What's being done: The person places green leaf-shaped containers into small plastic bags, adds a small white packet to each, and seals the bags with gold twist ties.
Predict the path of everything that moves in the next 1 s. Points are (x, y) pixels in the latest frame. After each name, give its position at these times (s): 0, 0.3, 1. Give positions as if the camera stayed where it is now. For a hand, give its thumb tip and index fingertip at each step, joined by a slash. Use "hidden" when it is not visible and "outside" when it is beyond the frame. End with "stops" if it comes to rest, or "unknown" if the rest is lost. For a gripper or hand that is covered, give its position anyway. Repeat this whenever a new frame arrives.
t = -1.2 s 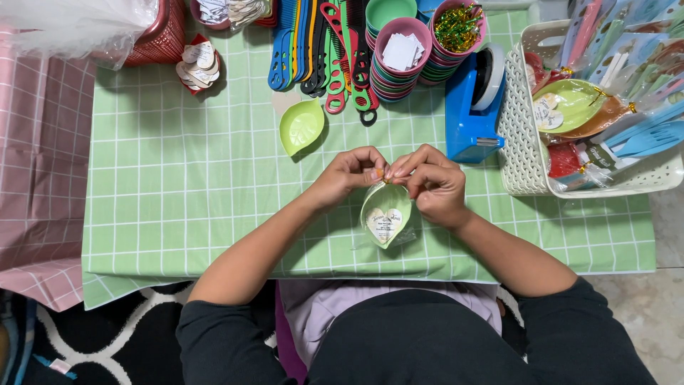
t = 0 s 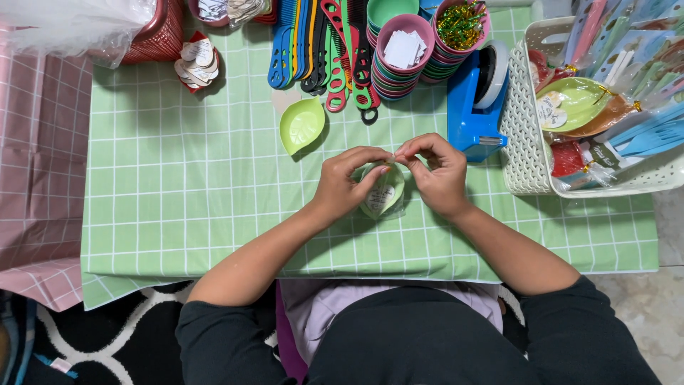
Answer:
bagged green leaf-shaped dish with white tag and gold twist tie: (382, 192) (379, 194) (429, 169)
left hand: (387, 165)/(392, 156) (385, 164)/(390, 161) (386, 166)/(380, 136)
right hand: (395, 154)/(406, 154) (395, 153)/(402, 149) (444, 139)/(448, 133)

